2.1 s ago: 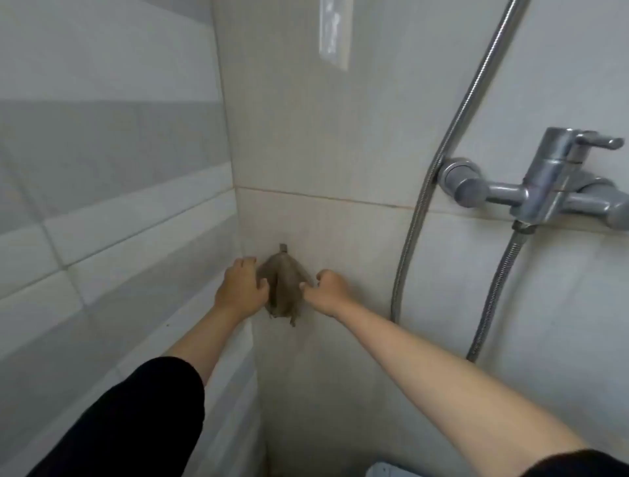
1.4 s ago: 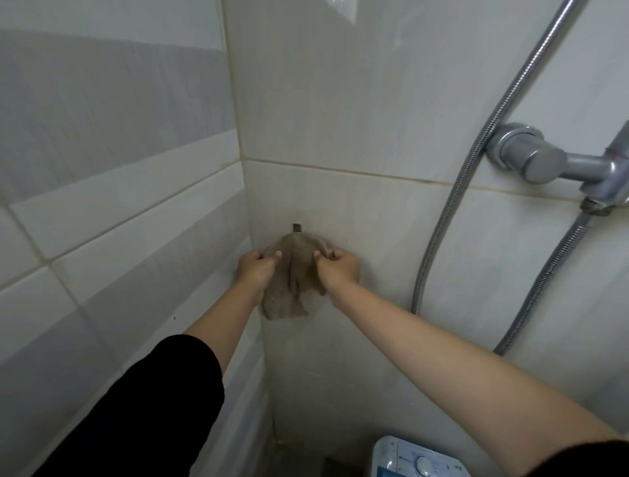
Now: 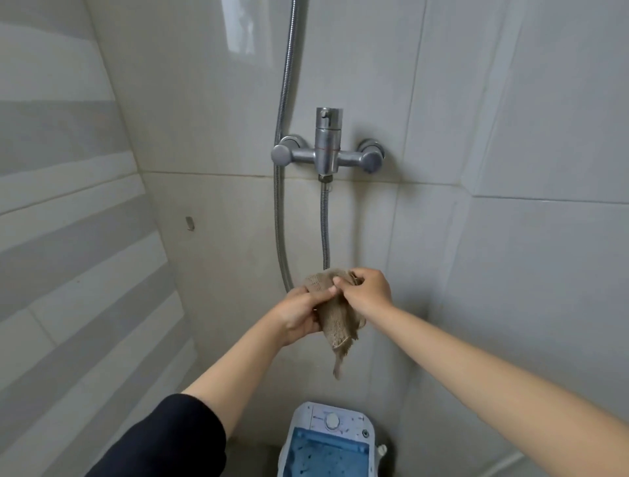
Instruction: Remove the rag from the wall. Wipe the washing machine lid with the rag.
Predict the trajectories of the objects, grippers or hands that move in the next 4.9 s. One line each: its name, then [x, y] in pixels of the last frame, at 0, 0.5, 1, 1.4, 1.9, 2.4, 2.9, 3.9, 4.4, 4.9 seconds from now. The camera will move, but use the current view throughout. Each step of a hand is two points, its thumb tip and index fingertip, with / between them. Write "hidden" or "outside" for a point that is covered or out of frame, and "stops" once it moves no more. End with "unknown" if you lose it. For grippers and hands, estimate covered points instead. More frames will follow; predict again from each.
brown rag: [336, 315] [327, 311] [322, 351] [332, 375] [340, 397] [334, 422] [325, 433] [290, 425] [279, 465] outside
left hand: [339, 289]/[345, 288] [325, 289]/[330, 289] [320, 332]/[317, 334] [327, 369]/[328, 379] [336, 395]/[336, 407] [328, 422]/[328, 414] [310, 442]/[299, 414] outside/[290, 443] outside/[292, 448] outside/[285, 443]
right hand: [335, 278]/[342, 290] [348, 299]/[351, 332] [335, 332]/[323, 340] [336, 371]/[332, 366] [345, 394]/[343, 386] [338, 422]/[332, 418] [328, 435]/[325, 425] [300, 436]/[299, 416] [293, 469]/[286, 448] outside

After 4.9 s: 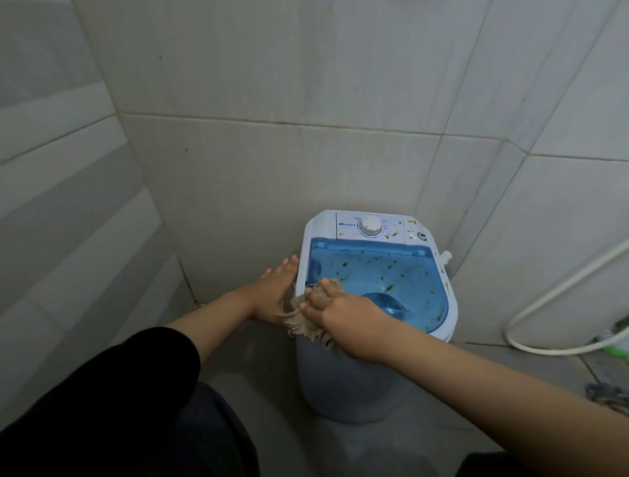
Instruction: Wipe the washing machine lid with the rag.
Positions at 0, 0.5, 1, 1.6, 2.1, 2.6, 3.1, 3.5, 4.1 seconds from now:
brown rag: [307, 317] [359, 361] [424, 322] [411, 218] [427, 247] [441, 280] [435, 301] [422, 314] [400, 274]
left hand: [303, 321]/[299, 257] [315, 330]/[301, 255] [355, 345]/[316, 258] stops
right hand: [331, 318]/[300, 294] [391, 349]/[343, 333] [447, 319]/[415, 316] [422, 227]/[407, 205] [436, 259]/[422, 229] [454, 294]/[434, 264] [457, 327]/[449, 292] [437, 339]/[431, 306] [424, 274]/[405, 279]

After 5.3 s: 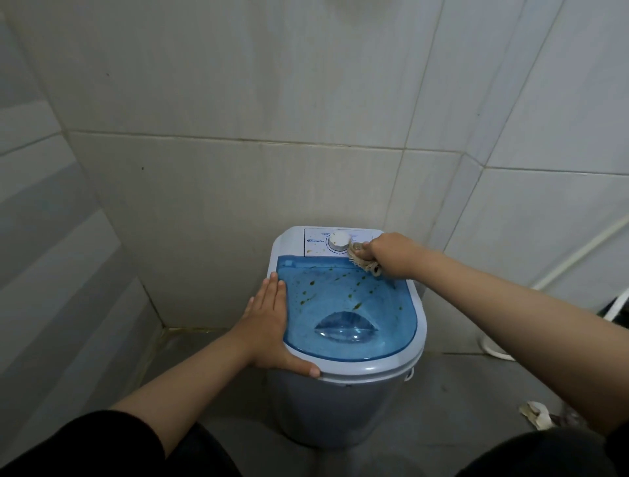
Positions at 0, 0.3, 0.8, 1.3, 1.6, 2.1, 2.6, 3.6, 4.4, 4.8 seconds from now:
brown rag: [364, 260] [392, 256] [324, 239] [328, 245] [338, 246] [294, 230] [288, 247] [330, 259] [356, 257] [361, 254]
right hand: [386, 258]/[358, 253] [399, 248]/[377, 252] [339, 238]/[322, 230] [349, 246]/[326, 235] [352, 242]/[331, 240] [307, 224]/[299, 219] [305, 241]/[297, 237] [347, 251]/[317, 247] [365, 251]/[336, 249] [371, 249]/[346, 246]

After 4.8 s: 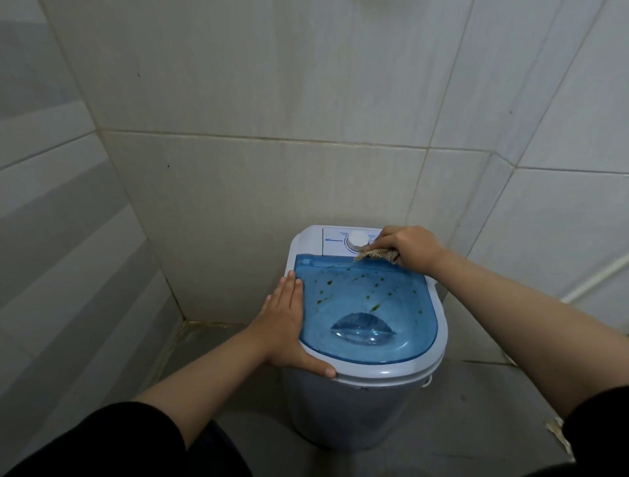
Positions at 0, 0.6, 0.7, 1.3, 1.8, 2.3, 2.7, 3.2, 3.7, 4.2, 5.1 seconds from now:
brown rag: [380, 255] [391, 254] [392, 262] [397, 304] [410, 341] [366, 262] [367, 286] [376, 323] [339, 246] [334, 267] [353, 286]
right hand: [391, 250]/[365, 247] [408, 252]/[385, 241] [410, 261]/[387, 248] [422, 312]/[404, 292] [432, 337]/[418, 342] [391, 263]/[375, 256] [393, 287]/[379, 276] [401, 317]/[378, 307] [356, 246]/[339, 242] [358, 260]/[346, 262] [364, 274]/[344, 280]

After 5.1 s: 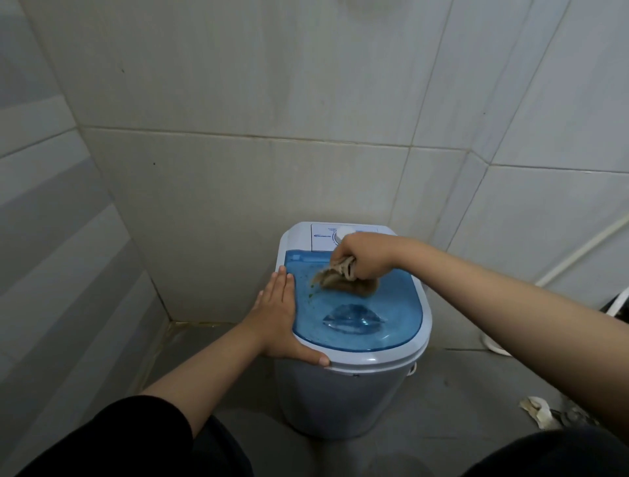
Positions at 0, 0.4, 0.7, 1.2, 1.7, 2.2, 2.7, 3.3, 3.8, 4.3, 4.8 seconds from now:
brown rag: [343, 278] [300, 252] [303, 268] [311, 302] [330, 327] [343, 323] [352, 316] [366, 295] [347, 311] [364, 317] [358, 368]
right hand: [354, 267]/[334, 274] [318, 248]/[311, 244] [322, 261]/[307, 252] [325, 297]/[303, 282] [341, 321]/[311, 315] [356, 320]/[326, 308] [368, 307]/[345, 304] [360, 286]/[371, 287] [355, 303]/[327, 293] [384, 332]/[374, 306] [375, 379]/[353, 369]

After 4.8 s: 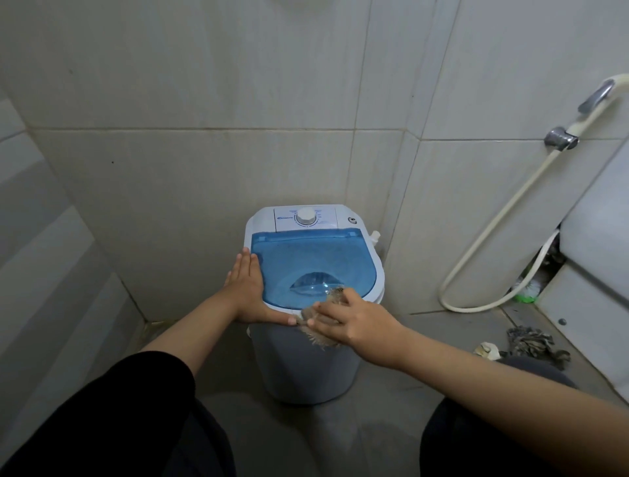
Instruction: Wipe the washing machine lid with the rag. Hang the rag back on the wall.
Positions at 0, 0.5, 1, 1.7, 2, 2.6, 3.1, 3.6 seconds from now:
brown rag: [322, 323] [351, 256] [305, 199] outside outside outside outside outside
left hand: [300, 321]/[254, 250] [304, 293]/[258, 244] [299, 187]/[292, 189] outside outside outside outside outside
right hand: [337, 329]/[319, 324] [364, 254]/[341, 253] [312, 192]/[308, 193] outside outside outside outside outside

